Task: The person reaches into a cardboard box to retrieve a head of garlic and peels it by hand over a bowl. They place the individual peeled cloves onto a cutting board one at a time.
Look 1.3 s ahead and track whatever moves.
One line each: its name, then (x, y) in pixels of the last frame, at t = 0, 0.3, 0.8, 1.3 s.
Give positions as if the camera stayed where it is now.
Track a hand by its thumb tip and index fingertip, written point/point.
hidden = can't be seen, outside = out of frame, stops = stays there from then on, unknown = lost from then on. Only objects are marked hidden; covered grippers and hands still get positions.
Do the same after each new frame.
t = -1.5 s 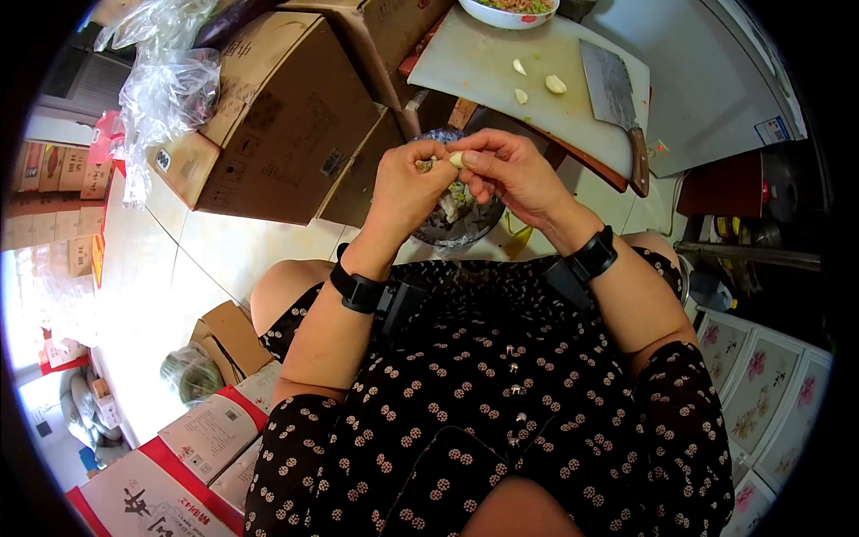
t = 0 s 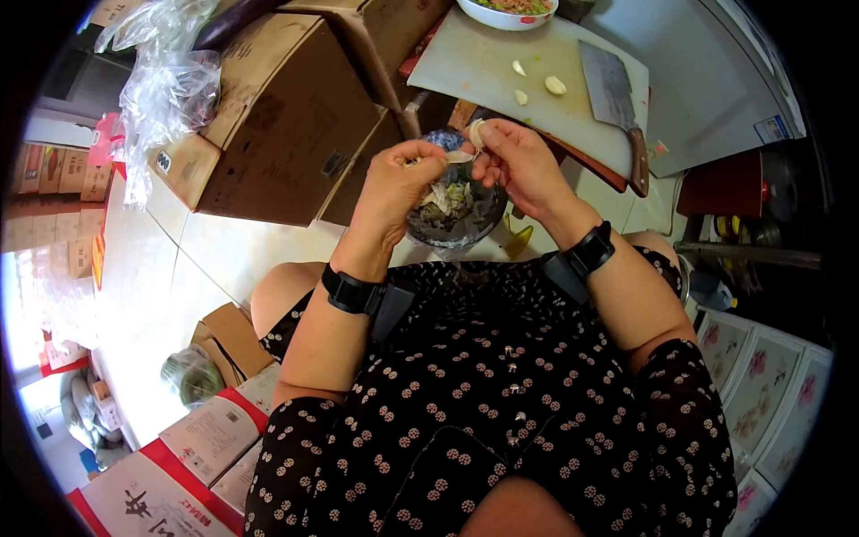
garlic clove: (476, 134) (462, 146) (458, 152) (467, 140)
left hand: (443, 161)/(445, 158) (443, 146)/(442, 149) (445, 159)/(441, 159) (433, 146)/(431, 145)
right hand: (482, 130)/(465, 133) (468, 154)/(460, 143) (466, 159)/(460, 143) (477, 143)/(461, 131)

